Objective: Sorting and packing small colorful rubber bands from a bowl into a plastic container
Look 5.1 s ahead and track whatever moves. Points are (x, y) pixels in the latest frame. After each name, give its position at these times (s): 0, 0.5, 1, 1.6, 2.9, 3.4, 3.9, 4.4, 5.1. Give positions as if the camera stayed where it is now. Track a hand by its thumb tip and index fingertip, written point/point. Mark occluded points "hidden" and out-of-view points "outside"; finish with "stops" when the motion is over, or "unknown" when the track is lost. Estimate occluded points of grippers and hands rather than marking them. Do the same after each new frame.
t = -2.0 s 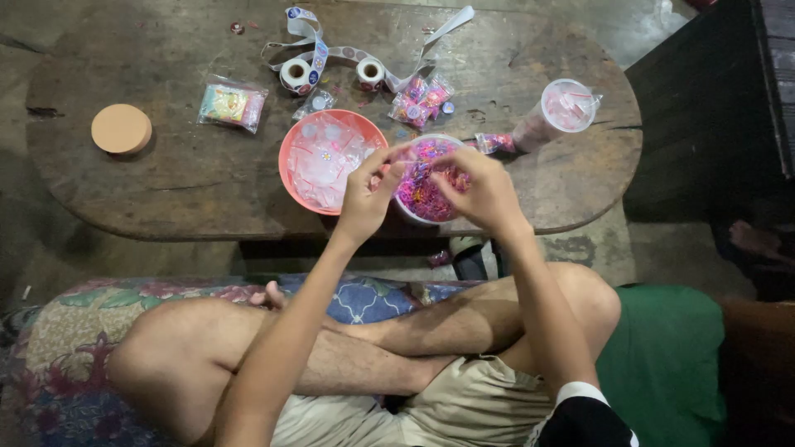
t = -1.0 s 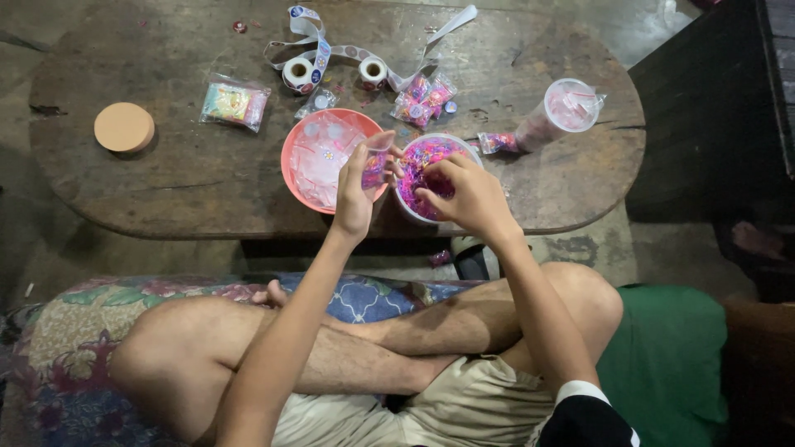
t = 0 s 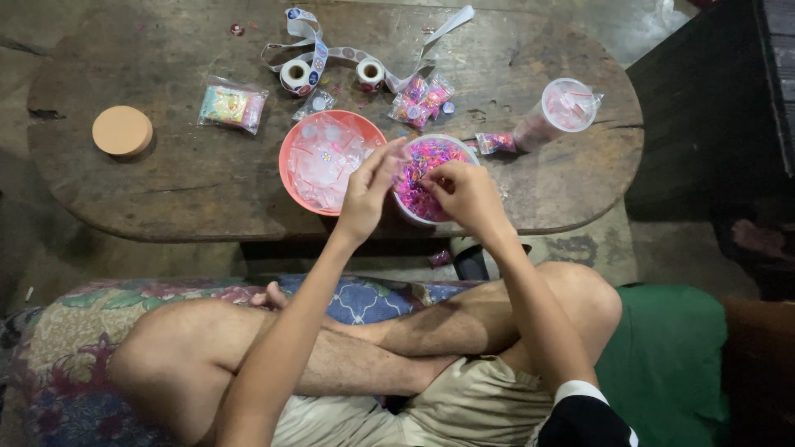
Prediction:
small clear zip bag with round sticker: (393, 165) (400, 174) (404, 180) (410, 179) (409, 176) (385, 165) (379, 166) (386, 166) (396, 175)
left hand: (393, 159)/(406, 140) (421, 181)/(414, 156) (423, 188)/(419, 157) (422, 192)/(423, 161) (425, 189)/(419, 157) (412, 173)/(381, 141) (368, 144)/(378, 135) (365, 143)/(398, 129) (423, 187)/(411, 155)
right hand: (427, 187)/(427, 181) (422, 202)/(425, 184) (438, 176)/(436, 168) (434, 175)/(434, 165) (444, 165)/(434, 152) (424, 183)/(428, 172) (415, 198)/(420, 204) (423, 194)/(427, 189) (425, 184)/(428, 179)

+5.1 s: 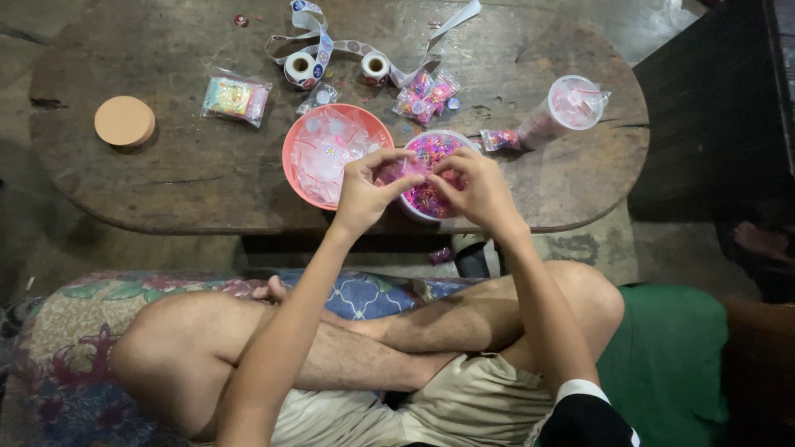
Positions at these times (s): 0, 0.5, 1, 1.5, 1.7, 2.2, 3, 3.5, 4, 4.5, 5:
small clear zip bag with round sticker: (400, 170) (411, 176) (413, 177) (408, 175) (408, 175) (387, 156) (395, 169) (400, 180) (408, 182) stops
left hand: (427, 184)/(415, 151) (424, 191)/(423, 159) (429, 189)/(424, 160) (430, 187)/(418, 159) (428, 186)/(419, 160) (382, 150)/(404, 135) (392, 147)/(408, 155) (427, 184)/(411, 163) (428, 188)/(415, 165) stops
right hand: (429, 180)/(431, 176) (435, 170)/(434, 164) (443, 172)/(433, 162) (440, 164)/(439, 166) (439, 162)/(433, 169) (423, 188)/(422, 182) (432, 172)/(432, 166) (437, 167)/(437, 159) (439, 170)/(435, 162) (435, 173)/(427, 166) (439, 175)/(429, 164)

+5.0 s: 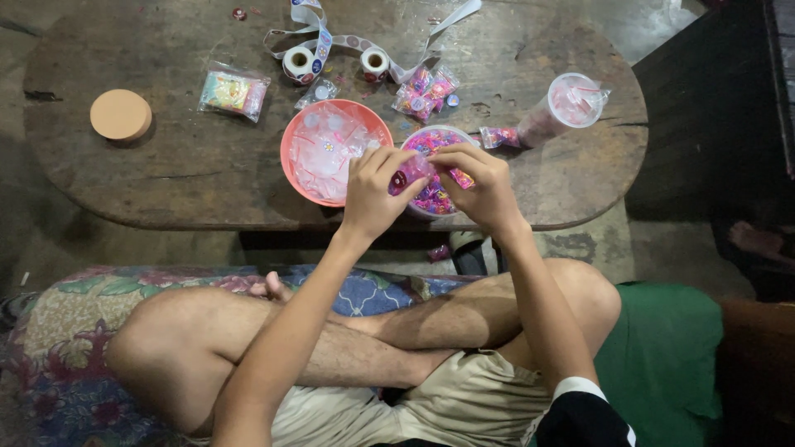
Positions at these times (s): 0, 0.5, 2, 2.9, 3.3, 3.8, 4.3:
small clear zip bag with round sticker: (409, 175) (411, 177) (387, 157) (393, 157) (399, 154) (397, 165) (392, 160)
left hand: (427, 181)/(417, 157) (431, 189)/(424, 158) (398, 151)/(398, 136) (373, 137)/(397, 119) (412, 160)/(404, 119) (422, 171)/(410, 141) (417, 164)/(408, 131)
right hand: (438, 171)/(429, 161) (431, 162)/(435, 150) (425, 176)/(430, 170) (421, 188)/(430, 173) (431, 179)/(432, 166) (433, 174)/(432, 163) (435, 164)/(436, 156)

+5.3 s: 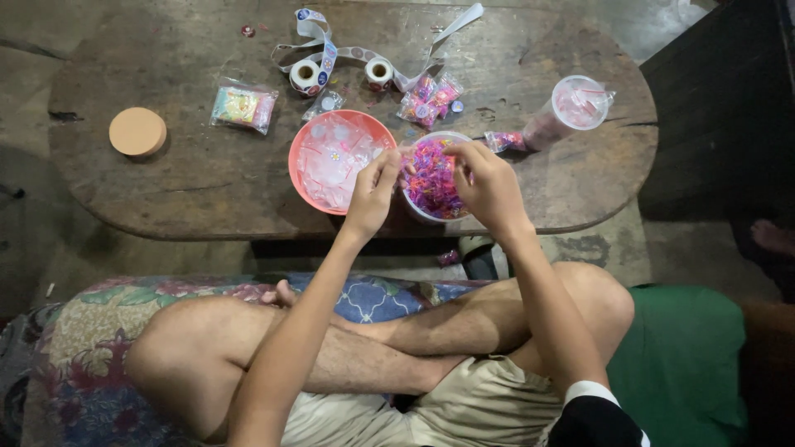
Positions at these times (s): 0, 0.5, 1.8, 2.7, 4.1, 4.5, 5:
small clear zip bag with round sticker: (399, 168) (410, 173) (418, 177) (399, 168) (416, 173) (401, 160) (396, 167)
left hand: (398, 151)/(416, 166) (430, 181)/(420, 154) (436, 190)/(425, 162) (378, 147)/(418, 139) (430, 185)/(424, 153) (414, 158)/(411, 141) (384, 144)/(413, 160)
right hand: (455, 166)/(443, 152) (439, 170)/(442, 166) (445, 171)/(444, 147) (437, 186)/(442, 176) (445, 165)/(449, 153) (437, 177)/(438, 166) (442, 171)/(440, 162)

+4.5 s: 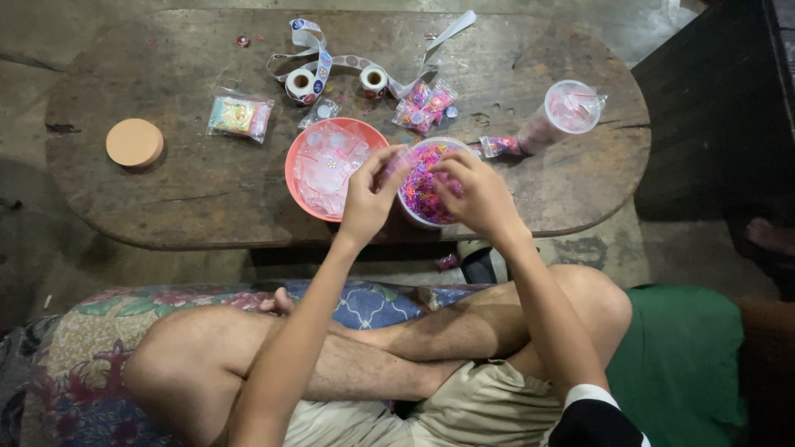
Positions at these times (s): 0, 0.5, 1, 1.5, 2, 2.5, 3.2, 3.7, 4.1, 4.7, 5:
small clear zip bag with round sticker: (395, 168) (390, 175) (399, 170) (405, 181) (413, 182) (414, 182) (416, 178) (411, 173) (414, 186) stops
left hand: (408, 165)/(405, 148) (378, 152)/(407, 167) (416, 181)/(403, 142) (425, 191)/(418, 158) (427, 194)/(420, 166) (431, 194)/(422, 165) (423, 179)/(429, 168) (403, 160)/(423, 165) (417, 173)/(430, 184) (425, 176)/(433, 179) (425, 177)/(432, 179)
right hand: (432, 184)/(432, 172) (437, 177)/(435, 169) (419, 204)/(421, 194) (444, 172)/(440, 161) (439, 174)/(441, 170) (438, 170)/(438, 166) (442, 169)/(437, 159) (441, 170)/(439, 154) (425, 191)/(424, 184) (424, 195)/(427, 182) (421, 193)/(418, 183)

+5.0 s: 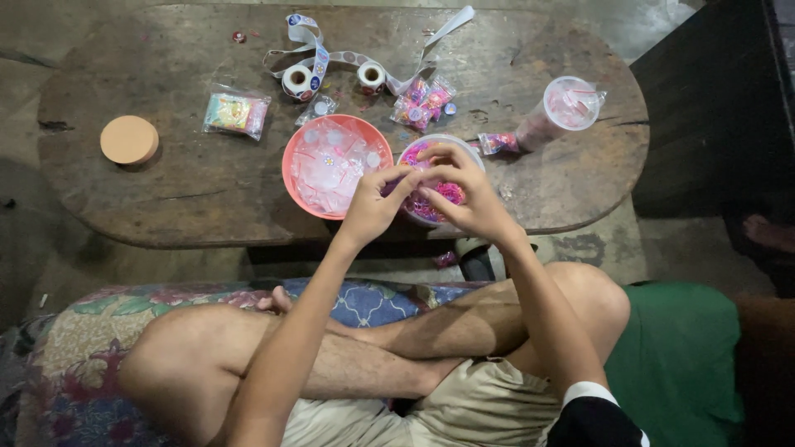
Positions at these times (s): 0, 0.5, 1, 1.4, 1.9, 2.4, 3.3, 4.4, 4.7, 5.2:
small clear zip bag with round sticker: (409, 183) (397, 171) (380, 173) (388, 173) (397, 174) (403, 176) (415, 180) (405, 164) (390, 168) (411, 169)
left hand: (423, 175)/(431, 176) (417, 169)/(418, 164) (367, 148)/(398, 138) (372, 148)/(404, 141) (421, 183)/(412, 153) (422, 187)/(411, 150) (422, 195)/(419, 164) (419, 170)/(409, 146) (374, 151)/(402, 134) (411, 168)/(425, 146)
right hand: (419, 191)/(417, 181) (432, 181)/(434, 176) (420, 205)/(426, 177) (434, 185)/(431, 174) (414, 207)/(420, 182) (433, 173)/(433, 166) (443, 171)/(433, 162) (480, 159)/(460, 152) (419, 190)/(428, 191) (446, 160)/(445, 149)

